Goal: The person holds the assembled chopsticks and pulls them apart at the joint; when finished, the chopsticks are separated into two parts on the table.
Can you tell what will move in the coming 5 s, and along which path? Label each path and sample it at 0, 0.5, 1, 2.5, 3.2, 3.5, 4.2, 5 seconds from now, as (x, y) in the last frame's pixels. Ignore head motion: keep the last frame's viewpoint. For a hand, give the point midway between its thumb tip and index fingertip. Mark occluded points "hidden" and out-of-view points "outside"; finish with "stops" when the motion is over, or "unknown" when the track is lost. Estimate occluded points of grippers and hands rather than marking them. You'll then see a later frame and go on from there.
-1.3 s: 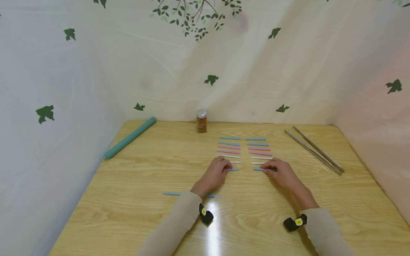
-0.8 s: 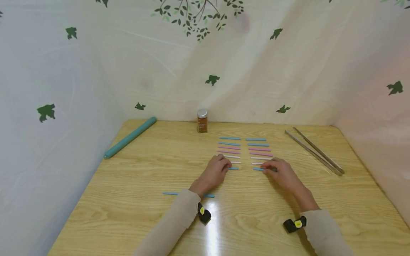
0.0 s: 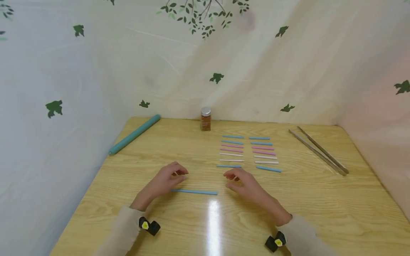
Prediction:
blue chopstick tip half: (181, 191) (181, 191) (183, 191) (212, 173) stops
blue chopstick handle half: (205, 193) (205, 193) (206, 194) (231, 175) stops
left hand: (188, 176) (177, 188) (180, 190) (215, 174) stops
right hand: (226, 180) (210, 190) (210, 194) (225, 176) (226, 177) stops

